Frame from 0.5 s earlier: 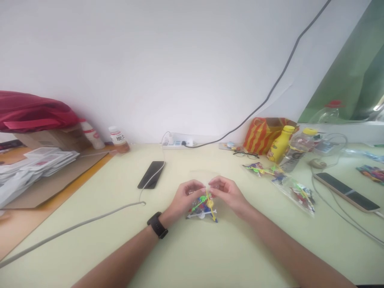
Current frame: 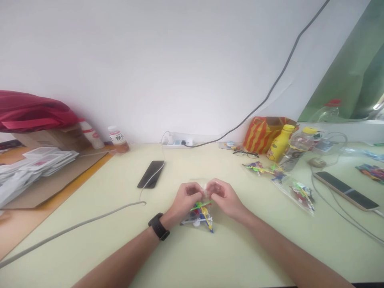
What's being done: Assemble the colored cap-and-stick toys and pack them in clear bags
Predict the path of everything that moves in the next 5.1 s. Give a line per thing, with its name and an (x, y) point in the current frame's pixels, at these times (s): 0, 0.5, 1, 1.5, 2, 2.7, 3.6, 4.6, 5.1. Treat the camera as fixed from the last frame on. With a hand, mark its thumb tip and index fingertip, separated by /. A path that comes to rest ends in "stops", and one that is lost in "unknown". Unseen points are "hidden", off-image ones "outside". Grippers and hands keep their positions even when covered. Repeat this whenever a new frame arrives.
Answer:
clear bag of colored toys: (200, 213) (198, 213) (198, 211) (201, 207) (204, 203) (206, 203) (206, 201) stops
left hand: (203, 197)/(203, 198) (197, 196)/(197, 193) (197, 196)/(200, 194) (203, 190)/(202, 188) (197, 180)/(199, 178) (194, 179)/(198, 179) (196, 180)/(198, 178) (196, 183)/(197, 182) (198, 183)/(197, 184)
right hand: (212, 198)/(208, 193) (206, 193)/(207, 196) (208, 188)/(210, 193) (212, 185)/(213, 185) (215, 182)/(213, 180) (220, 180)/(215, 180) (218, 180)/(216, 177) (218, 181)/(215, 180) (215, 183)/(212, 182)

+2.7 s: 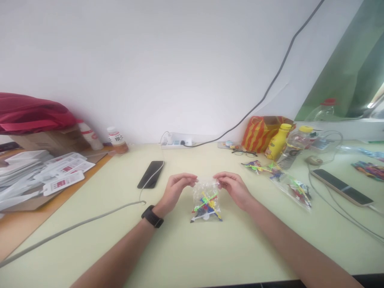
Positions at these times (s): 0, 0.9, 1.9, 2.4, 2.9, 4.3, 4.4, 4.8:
left hand: (193, 178)/(197, 179) (196, 180)/(198, 177) (195, 182)/(197, 181) (197, 182)/(196, 183) (197, 183)/(197, 179) (206, 190)/(207, 194) (205, 189)/(206, 192) (199, 183)/(200, 186)
right hand: (219, 179)/(214, 179) (217, 178)/(215, 176) (217, 180)/(214, 179) (214, 182)/(211, 182) (213, 181)/(211, 178) (207, 191)/(208, 196) (208, 190)/(208, 194) (213, 184)/(216, 190)

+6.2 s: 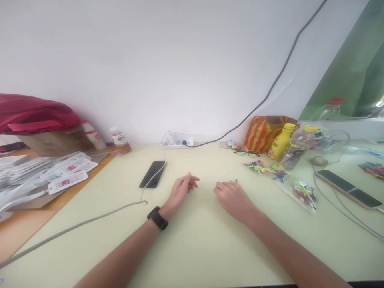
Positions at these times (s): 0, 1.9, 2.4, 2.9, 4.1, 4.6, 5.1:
right hand: (225, 193)/(222, 197) (224, 191)/(225, 192) (224, 191)/(225, 191) (219, 193)/(219, 192) (208, 206)/(208, 180) stops

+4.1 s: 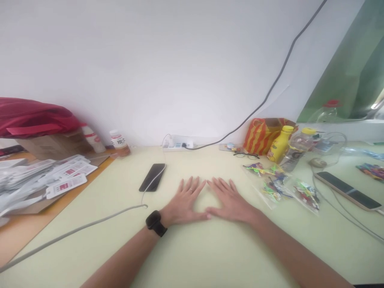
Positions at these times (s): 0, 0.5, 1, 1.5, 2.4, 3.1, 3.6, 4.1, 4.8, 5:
blue toy cap: hidden hidden hidden hidden hidden hidden hidden (201, 164) (202, 176) (203, 181)
yellow toy cap: hidden hidden hidden hidden hidden hidden (210, 162) (208, 167) (205, 171) (204, 172)
green cap-and-stick toy: hidden hidden hidden hidden hidden (235, 166) (204, 165) (205, 170) (207, 177) (208, 183)
left hand: (210, 216)/(207, 182) (206, 205)/(204, 181) unknown

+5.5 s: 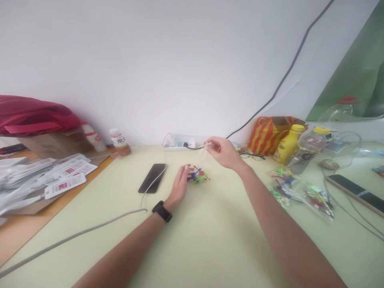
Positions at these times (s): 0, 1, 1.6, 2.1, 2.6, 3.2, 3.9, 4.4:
blue toy cap: (193, 175) hidden (183, 170) (192, 168) (192, 169) (186, 174) stops
blue toy stick: hidden hidden hidden (192, 175) (199, 176) (207, 177) stops
red toy cap: (202, 173) (204, 169) hidden hidden hidden (216, 178) (204, 173) (194, 170)
red toy stick: hidden hidden hidden hidden hidden (220, 183) (206, 179) (196, 175)
yellow toy cap: (204, 177) hidden hidden hidden (221, 175) hidden hidden hidden
green cap-and-stick toy: (199, 179) (211, 196) stops
left hand: (188, 167)/(193, 167) (190, 172)/(191, 170) (184, 168)/(181, 164) (193, 171)/(191, 167) (192, 176)/(195, 175) (183, 173)/(187, 170) (200, 184)/(205, 178) (195, 172)/(196, 167)
right hand: (208, 148)/(206, 146) (204, 164)/(201, 159) (195, 170)/(193, 169) (190, 169)/(190, 170) (192, 174)/(191, 173) (215, 175)/(216, 172) (218, 178)/(216, 176) (196, 170)/(193, 171)

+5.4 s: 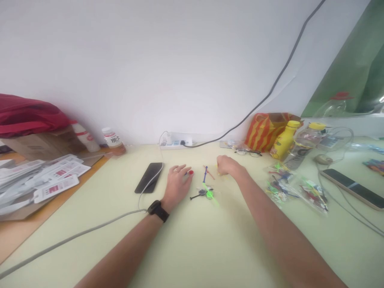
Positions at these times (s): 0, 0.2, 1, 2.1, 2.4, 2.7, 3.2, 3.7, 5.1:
black smartphone: (149, 178) (149, 178) (149, 178) (140, 176) (138, 176) stops
yellow toy cap: hidden (214, 158) (192, 178) (190, 177) (190, 177) (190, 177) (188, 175) (185, 172) (189, 171)
green cap-and-stick toy: (209, 194) (209, 194) (209, 194) (209, 194) (209, 194) (209, 194) (216, 194) (220, 184) (199, 167)
left hand: (192, 175)/(193, 170) (192, 172)/(192, 164) (195, 181)/(192, 183) (182, 170)/(177, 167) (180, 168)/(173, 168) (176, 167)/(172, 167) (190, 178)/(192, 171) (185, 175)/(189, 168) (187, 169)/(186, 162)
right hand: (221, 174)/(218, 168) (212, 166)/(211, 164) (212, 168)/(211, 165) (205, 175)/(206, 174) (205, 179)/(205, 178) (205, 181)/(208, 180) (216, 195)/(213, 190) (223, 183)/(213, 180) (199, 172)/(197, 169)

